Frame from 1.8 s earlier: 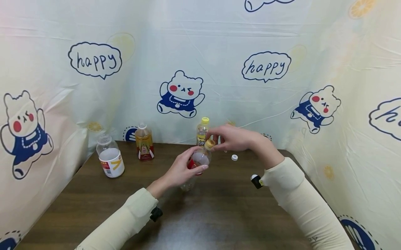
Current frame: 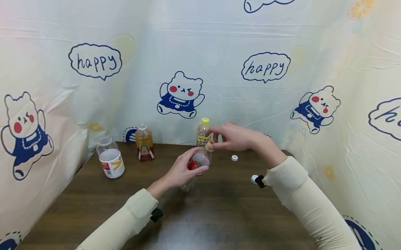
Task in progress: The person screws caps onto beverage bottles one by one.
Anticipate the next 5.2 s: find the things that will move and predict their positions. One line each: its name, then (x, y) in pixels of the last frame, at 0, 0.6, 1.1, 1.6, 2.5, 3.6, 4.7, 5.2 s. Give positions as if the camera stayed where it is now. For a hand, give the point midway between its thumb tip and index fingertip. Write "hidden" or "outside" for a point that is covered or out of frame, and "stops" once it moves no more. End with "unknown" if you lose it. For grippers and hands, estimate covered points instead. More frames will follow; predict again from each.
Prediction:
clear cola bottle with red label: (197, 165) (197, 165) (198, 165) (198, 166) (198, 166) (197, 165) (186, 145) (185, 142)
orange-yellow bottle cap: (210, 146) (211, 147) (210, 145) (212, 148) (211, 147) (210, 147) (187, 123) (185, 120)
left hand: (200, 158) (200, 158) (199, 158) (200, 159) (200, 158) (200, 157) (182, 136) (181, 132)
right hand: (201, 144) (203, 147) (201, 147) (204, 147) (203, 148) (202, 146) (224, 159) (232, 171)

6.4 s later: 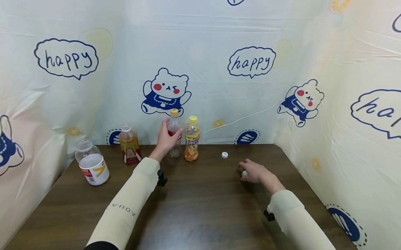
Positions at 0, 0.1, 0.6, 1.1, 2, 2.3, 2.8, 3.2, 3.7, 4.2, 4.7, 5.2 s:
wide clear bottle with white label: (92, 164) (92, 164) (92, 164) (92, 164) (92, 164) (91, 163) (98, 161) (121, 156) (152, 157) (171, 160) (184, 164) (189, 164)
wide white bottle cap: (244, 174) (244, 174) (245, 175) (244, 175) (240, 170) (237, 168) (231, 161) (226, 155) (220, 154) (214, 150) (204, 142) (196, 144)
left hand: (169, 123) (170, 123) (159, 127) (137, 140) (75, 147) (78, 148) (89, 148) (117, 143) (150, 144) (170, 146) (183, 150) (190, 152)
right hand: (234, 174) (235, 174) (236, 176) (236, 177) (233, 171) (229, 170) (221, 162) (216, 155) (212, 155) (204, 150) (195, 143) (187, 145)

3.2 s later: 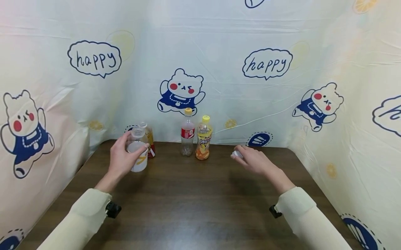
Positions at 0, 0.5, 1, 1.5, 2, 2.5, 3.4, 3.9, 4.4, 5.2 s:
wide clear bottle with white label: (138, 151) (166, 153) (184, 157) (195, 161) (201, 162) (202, 165) stops
wide white bottle cap: (237, 154) (232, 152) (227, 149) (217, 141) (209, 142) (210, 146) stops
left hand: (134, 138) (165, 140) (183, 143) (196, 148) (202, 150) (203, 155) stops
right hand: (227, 155) (224, 154) (216, 149) (207, 142) (200, 143) (200, 149) stops

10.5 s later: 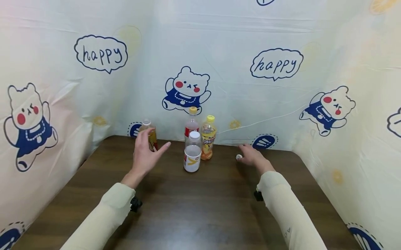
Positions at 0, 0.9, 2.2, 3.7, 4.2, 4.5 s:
tea bottle with amber and red label: (150, 137) (149, 137) (153, 143) (170, 161) (183, 166) (190, 168)
small white bottle cap: (239, 158) (238, 158) (243, 148) (236, 149) (227, 146) (222, 146)
left hand: (155, 135) (142, 127) (149, 130) (170, 149) (184, 154) (192, 158)
right hand: (232, 153) (230, 158) (236, 150) (228, 151) (218, 149) (214, 148)

